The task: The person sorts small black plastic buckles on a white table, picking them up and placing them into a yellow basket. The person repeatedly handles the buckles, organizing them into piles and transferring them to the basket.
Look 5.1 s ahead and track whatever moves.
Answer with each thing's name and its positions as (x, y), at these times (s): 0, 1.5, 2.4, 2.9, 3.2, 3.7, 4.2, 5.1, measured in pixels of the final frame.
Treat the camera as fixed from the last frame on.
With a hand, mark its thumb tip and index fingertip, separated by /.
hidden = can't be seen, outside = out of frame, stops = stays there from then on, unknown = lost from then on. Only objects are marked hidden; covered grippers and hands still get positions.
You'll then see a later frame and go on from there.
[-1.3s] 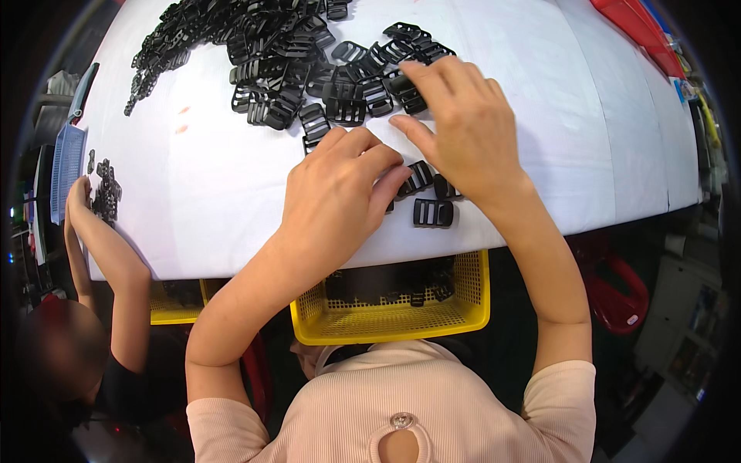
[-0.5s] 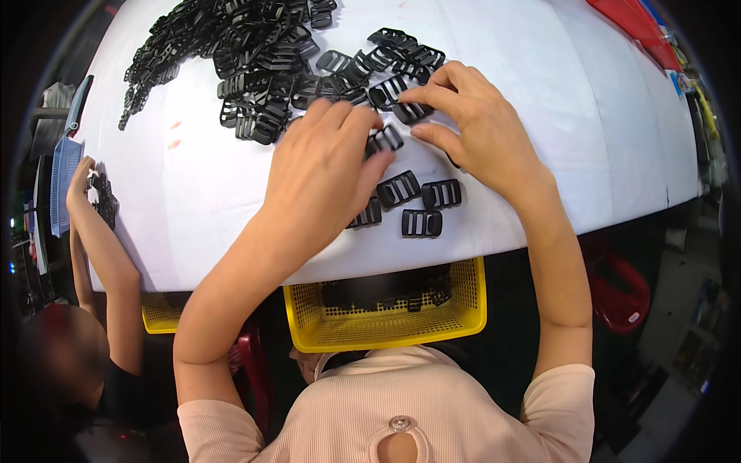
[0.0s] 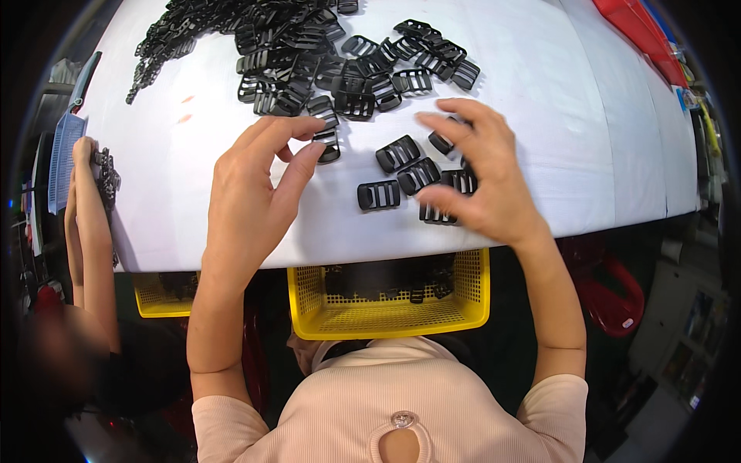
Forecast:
black plastic buckle: hidden hidden (424, 137) (424, 137) (424, 137) (429, 134) (429, 173) (429, 173)
black plastic buckle: hidden hidden (427, 111) (414, 109) (431, 115) (430, 105) (444, 100) (444, 100)
black plastic buckle: hidden hidden hidden hidden hidden hidden (417, 91) (485, 112)
left hand: (312, 151)/(317, 124) (394, 119)/(395, 99) (419, 137)/(432, 90) (416, 126)/(420, 86) (411, 141)/(417, 96) (422, 162)/(413, 118) (363, 169)/(357, 113) (318, 185)/(323, 155)
right hand: (418, 196)/(426, 125) (462, 84)/(471, 63) (448, 128)/(449, 124) (433, 110)/(420, 111) (431, 107)/(427, 121) (440, 108)/(445, 127) (434, 95)/(434, 93) (403, 176)/(393, 148)

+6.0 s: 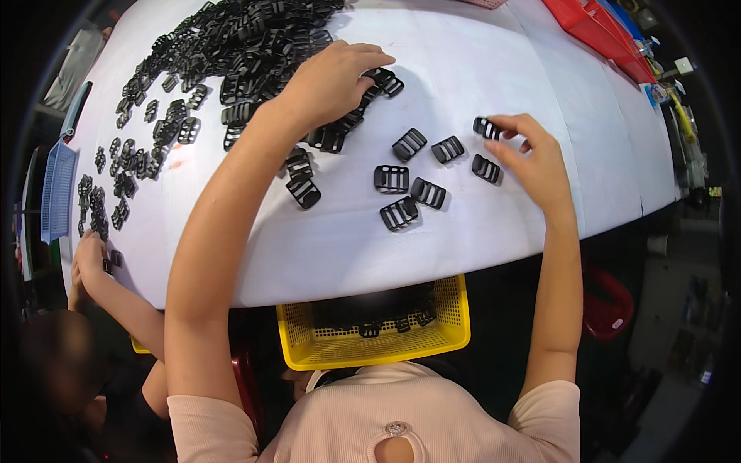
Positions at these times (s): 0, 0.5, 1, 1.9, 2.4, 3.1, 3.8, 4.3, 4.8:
black plastic buckle: (448, 149) (448, 149) (471, 135) (531, 139) stops
black plastic buckle: (487, 128) (556, 152) (548, 139) stops
black plastic buckle: (486, 169) (559, 165) stops
black plastic buckle: hidden (350, 178) (346, 213) hidden hidden hidden hidden hidden hidden
black plastic buckle: hidden hidden hidden (307, 194) (313, 208) (311, 233) stops
black plastic buckle: hidden hidden hidden (297, 168) (357, 226) stops
black plastic buckle: hidden hidden hidden hidden (366, 107) (366, 107) (400, 161) stops
black plastic buckle: hidden hidden hidden hidden hidden hidden (324, 98) (352, 119) (363, 153)
black plastic buckle: hidden hidden hidden hidden (388, 81) (388, 81) (388, 81) (424, 125) (425, 131)
left hand: (368, 79)/(384, 62) (350, 203)/(350, 157) (336, 225)/(337, 191) (298, 191)/(291, 160) (321, 233)/(316, 181) (299, 195)/(305, 172) (307, 107)/(318, 87) (344, 123)/(353, 104) (270, 133)/(274, 120)
right hand: (489, 147)/(490, 126) (559, 161)/(568, 140) (482, 150)/(487, 127) (377, 325)/(356, 301) (382, 149)/(377, 134) (425, 161)/(416, 142) (410, 137)/(413, 132) (421, 108)/(415, 103) (366, 88)/(355, 81)

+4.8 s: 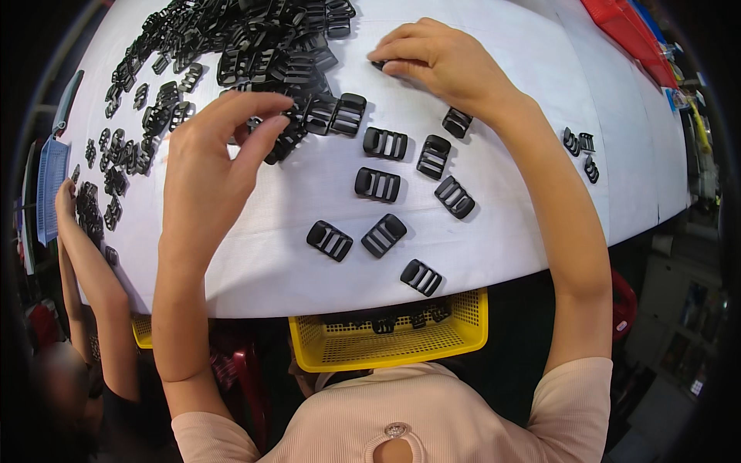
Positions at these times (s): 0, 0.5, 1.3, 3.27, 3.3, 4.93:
black plastic buckle: hidden hidden (331, 198) (347, 202) (348, 202) (421, 234)
left hand: (277, 123)/(281, 107) (284, 148)/(289, 133) (335, 151)/(337, 134) (191, 113)/(194, 98) (191, 113)/(194, 98) (400, 228)/(396, 220)
right hand: (390, 68)/(377, 59) (360, 121)/(359, 102) (412, 93)/(387, 74) (368, 223)/(344, 184) (368, 223)/(345, 184) (438, 235)/(417, 221)

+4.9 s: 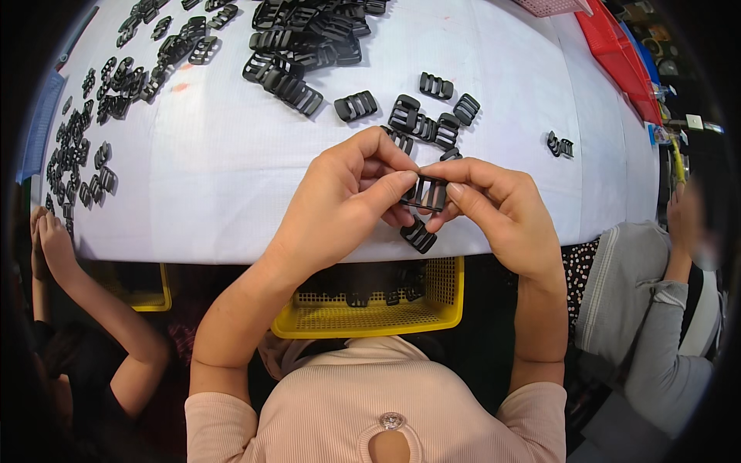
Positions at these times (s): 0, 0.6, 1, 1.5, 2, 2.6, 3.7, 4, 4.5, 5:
black plastic buckle: (336, 185) (336, 185) (336, 185) (336, 185) (336, 185) (336, 185) (336, 185) (336, 185) (363, 185) hidden
black plastic buckle: (425, 192) (413, 243) (409, 227) (421, 210) (495, 188) (462, 229) (502, 185) (478, 189) (480, 195) hidden
left hand: (413, 179)/(407, 173) (398, 227)/(396, 223) (388, 209)/(395, 204) (318, 167)/(341, 156) (342, 198)/(357, 174) (452, 208)/(457, 210) (395, 185)/(400, 189) (296, 178)/(305, 157) (335, 184)/(335, 158) (261, 93)/(256, 68)
right hand: (445, 191)/(424, 179) (417, 234)/(412, 226) (427, 228)/(411, 209) (436, 210)/(421, 195) (503, 197)/(508, 185) (469, 231)/(475, 218) (503, 198)/(512, 191) (482, 189)/(490, 176) (398, 122)/(387, 80) (367, 291)/(340, 253)

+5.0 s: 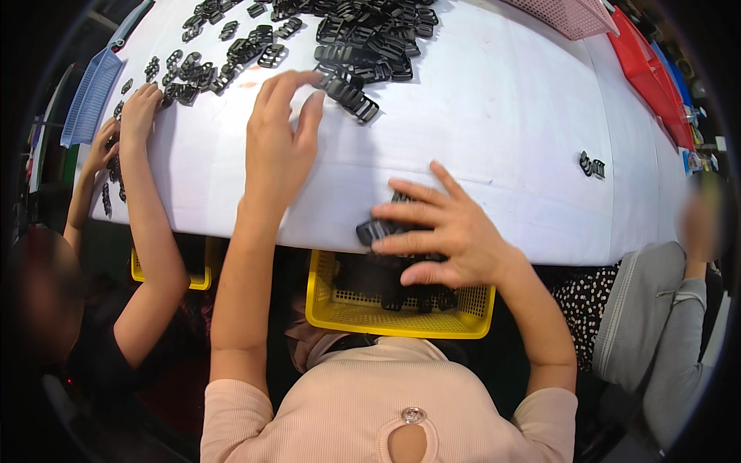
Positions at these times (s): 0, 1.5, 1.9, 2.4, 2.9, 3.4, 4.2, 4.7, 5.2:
black plastic buckle: hidden hidden hidden hidden hidden hidden (505, 186) (580, 173) (578, 174)
left hand: (325, 98)/(321, 77) (354, 199)/(365, 177) (323, 156)/(331, 138) (399, 150)/(408, 123) (384, 136)/(398, 113) (433, 169)/(448, 135) (332, 126)/(334, 98) (316, 130)/(324, 109) (413, 129)/(426, 105)
right hand: (402, 285)/(382, 247) (437, 208)/(440, 182) (427, 191)/(435, 148) (449, 179)/(454, 143) (477, 171)/(484, 141) (465, 185)/(472, 162) (556, 189)/(567, 176) (575, 192)/(587, 182) (517, 172)/(529, 143)

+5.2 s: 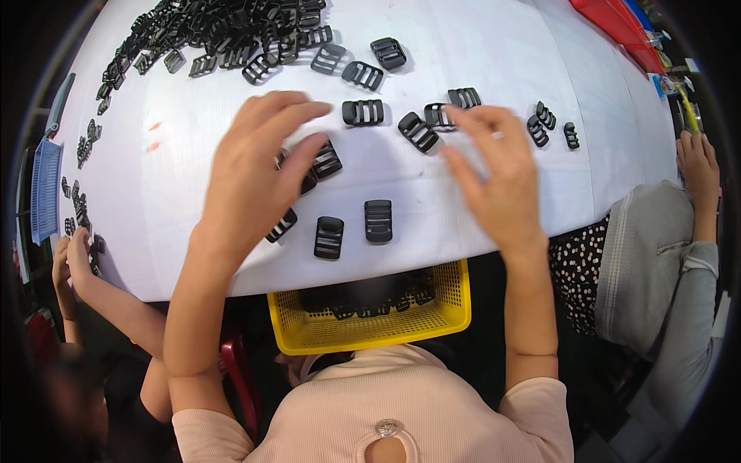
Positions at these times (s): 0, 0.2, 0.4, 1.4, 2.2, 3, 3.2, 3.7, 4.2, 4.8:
black plastic buckle: (418, 132) (399, 186) (399, 192) (399, 192) (399, 192) (395, 191) (391, 205) hidden hidden hidden
black plastic buckle: (362, 112) (371, 133) (364, 143) (361, 154) (361, 154) hidden hidden hidden hidden hidden
black plastic buckle: (325, 159) (325, 159) (325, 159) (325, 159) (325, 159) (336, 154) (341, 171) hidden hidden hidden
bunch of black plastic buckles: hidden hidden hidden hidden hidden hidden hidden (260, 45) (272, 51) (295, 135)
left hand: (315, 141)/(321, 108) (350, 151)/(363, 122) (340, 143)/(348, 120) (327, 80)/(318, 57) (236, 84)/(241, 72) (234, 187)/(221, 146) (313, 208)/(281, 141) (211, 122)/(203, 93) (245, 60)/(237, 36) (236, 195)/(230, 159)
right hand: (459, 149)/(465, 111) (418, 194)/(418, 163) (473, 131)/(474, 101) (423, 118)/(410, 68) (419, 76)/(415, 51) (338, 155)/(316, 118) (339, 174)/(312, 134) (381, 131)/(364, 97) (272, 47)/(279, 5) (392, 136)/(373, 100)

